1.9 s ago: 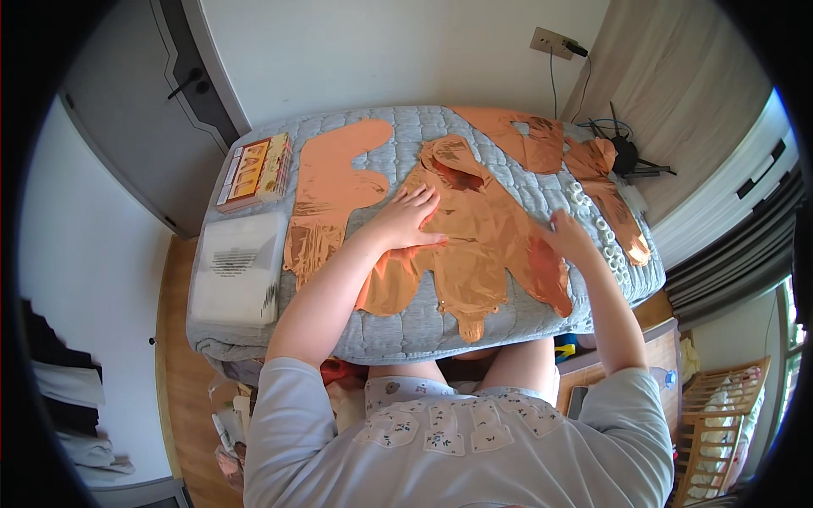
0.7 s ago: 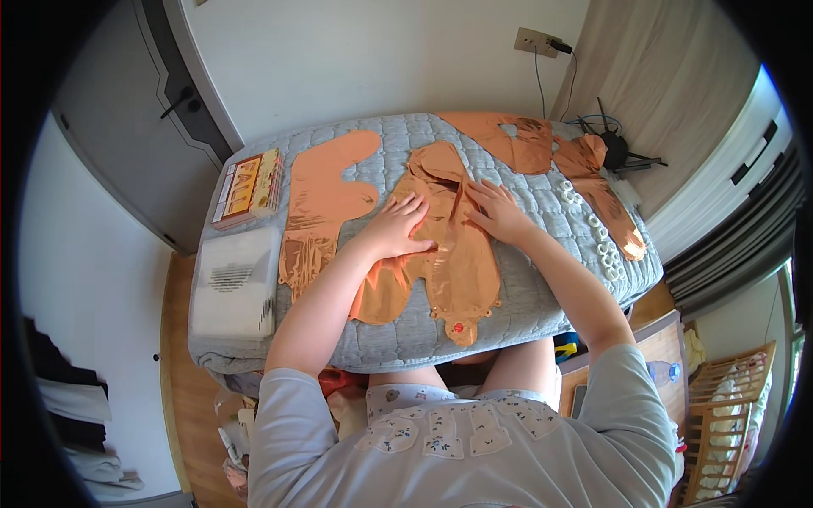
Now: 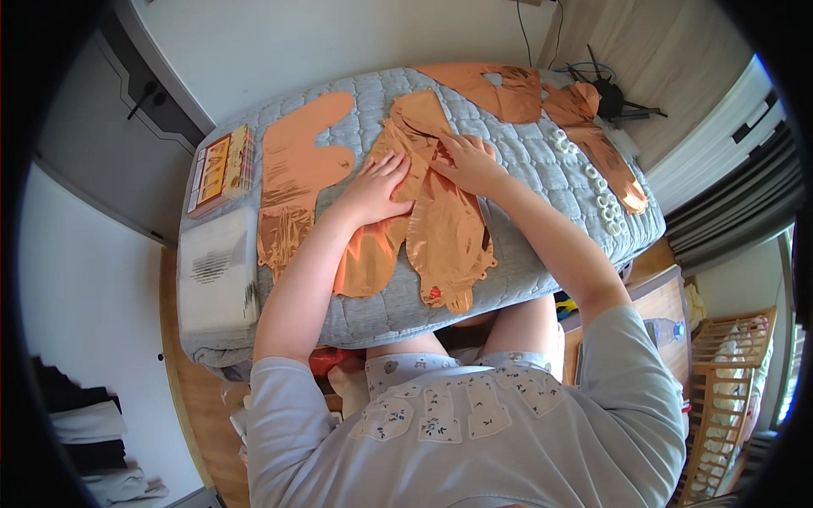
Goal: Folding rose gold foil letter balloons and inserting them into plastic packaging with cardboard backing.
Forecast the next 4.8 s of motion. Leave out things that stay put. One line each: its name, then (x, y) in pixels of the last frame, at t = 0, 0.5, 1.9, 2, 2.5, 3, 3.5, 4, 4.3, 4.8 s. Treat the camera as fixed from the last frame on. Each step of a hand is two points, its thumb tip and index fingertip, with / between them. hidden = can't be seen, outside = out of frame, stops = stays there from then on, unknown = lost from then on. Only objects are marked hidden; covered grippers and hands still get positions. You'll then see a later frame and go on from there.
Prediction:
rose gold foil letter A balloon: (424, 193) (426, 196) (408, 192) (409, 191) (403, 194) (416, 192) stops
left hand: (410, 206)/(406, 157) (413, 207)/(405, 158) (435, 121)/(433, 112) (438, 122)/(434, 111) (439, 124)/(427, 99) (465, 129)/(458, 102) (463, 238)/(474, 222) (475, 267)/(490, 239) (393, 258)/(413, 231) (399, 245)/(419, 238)
right hand: (434, 166)/(444, 135) (430, 178)/(444, 138) (419, 179)/(436, 148) (419, 180)/(436, 147) unknown

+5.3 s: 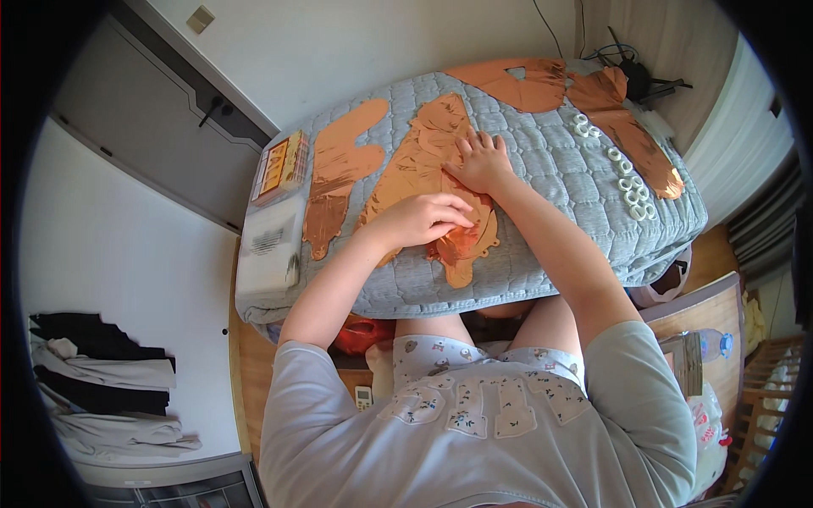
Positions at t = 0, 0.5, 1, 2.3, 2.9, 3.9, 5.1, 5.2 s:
left hand: (450, 230)/(466, 224) (439, 247)/(444, 217) (424, 228)/(439, 202) (462, 246)/(475, 224) (454, 239)/(446, 213) (453, 243)/(442, 180) (449, 275)/(434, 247) (447, 278)/(433, 249)

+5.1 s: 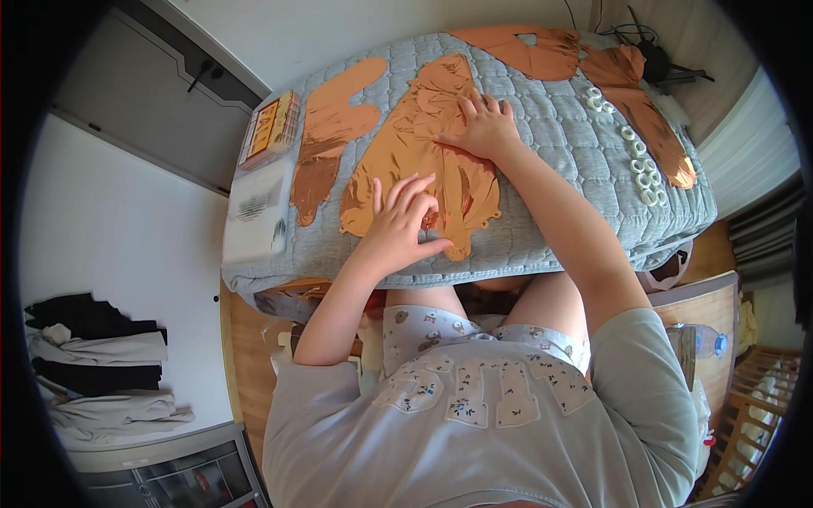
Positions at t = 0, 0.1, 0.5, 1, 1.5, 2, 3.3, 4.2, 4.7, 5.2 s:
rose gold foil letter A balloon: (432, 150) (435, 149) (435, 150) (443, 148) (455, 144) (454, 144) (461, 149) (460, 150) (459, 149) (454, 146)
left hand: (446, 245)/(430, 215) (443, 249)/(430, 217) (367, 221)/(341, 206) (393, 175)/(358, 139) (482, 213)/(479, 150) (442, 176)/(426, 121) (452, 174)/(447, 127) (463, 176)/(456, 126) (459, 161)/(456, 119) (429, 121)/(425, 92)
right hand: (438, 140)/(465, 95) (439, 140)/(466, 96) (439, 140)/(465, 96) (436, 139)/(462, 97) (465, 124)/(457, 100) (469, 119)/(464, 99) (471, 125)/(472, 106) (459, 132)/(457, 121) (450, 206)/(433, 189) (449, 202)/(427, 180)

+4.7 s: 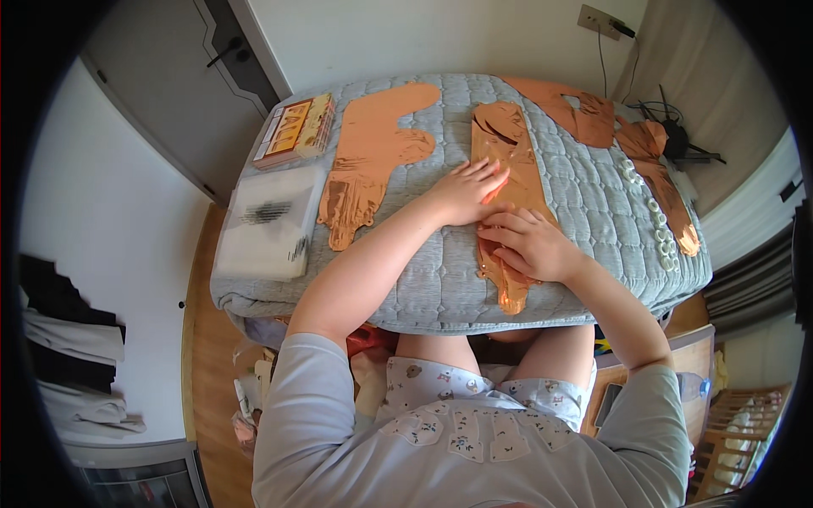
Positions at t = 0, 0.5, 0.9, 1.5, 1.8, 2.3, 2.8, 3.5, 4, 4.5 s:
left hand: (502, 210)/(505, 166) (479, 163)/(478, 132) (468, 163)/(470, 139) (463, 168)/(467, 141) (462, 170)/(467, 130) unknown
right hand: (500, 255)/(485, 234) (497, 251)/(478, 224) (493, 253)/(478, 226) (491, 253)/(474, 229) (490, 255)/(474, 232) (492, 256)/(472, 234) (492, 254)/(473, 232) (559, 196)/(554, 191) (557, 247)/(556, 227) (539, 245)/(558, 223)

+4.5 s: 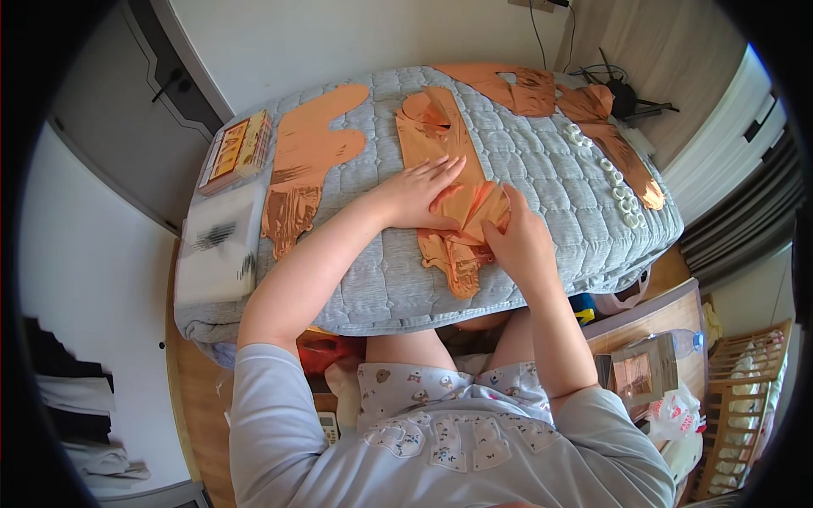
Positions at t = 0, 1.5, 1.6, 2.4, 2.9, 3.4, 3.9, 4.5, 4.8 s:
left hand: (455, 229)/(461, 157) (454, 232)/(462, 159) (454, 230)/(462, 159) (454, 226)/(469, 172) (455, 228)/(468, 173) (455, 229)/(458, 168) stops
right hand: (488, 223)/(505, 198) (470, 236)/(469, 205) (468, 239)/(466, 207) (470, 246)/(471, 210) (485, 230)/(479, 205) (488, 248)/(464, 167) (477, 247)/(460, 174) (457, 254)/(454, 244) (459, 266)/(457, 248)

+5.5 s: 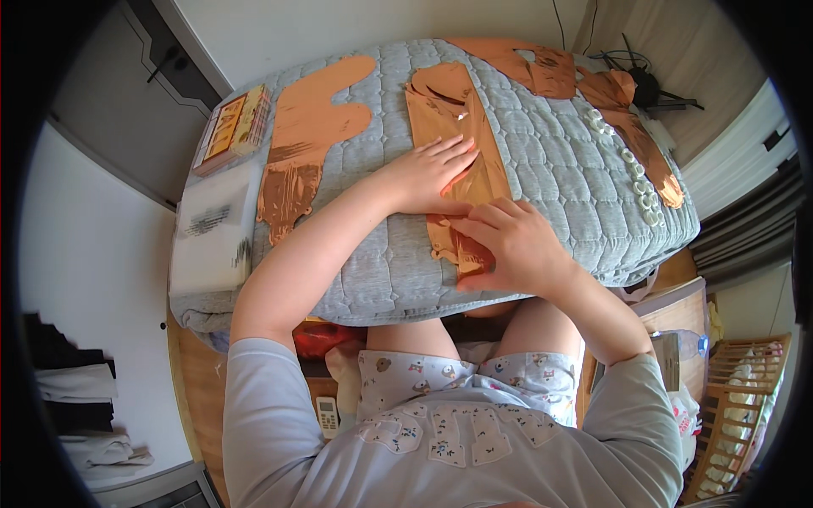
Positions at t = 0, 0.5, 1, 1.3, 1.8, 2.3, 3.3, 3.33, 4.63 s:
rose gold foil letter A balloon: (459, 165) (460, 170) (461, 220) (465, 223) (461, 223) (463, 222) (459, 187) (459, 190) (465, 194)
left hand: (469, 214)/(473, 147) (463, 219)/(469, 151) (465, 279)/(479, 200) (463, 239)/(466, 167) (424, 280)/(472, 246) (418, 275)/(472, 248) (447, 241)/(441, 225) (447, 249)/(441, 229) (443, 254)/(436, 233)
right hand: (472, 276)/(464, 228) (517, 214)/(497, 195) (506, 276)/(490, 258) (505, 275)/(490, 260) (506, 277)/(491, 259) (512, 273)/(497, 242) (484, 219)/(481, 219) (487, 226)/(483, 222) (493, 240)/(492, 232)

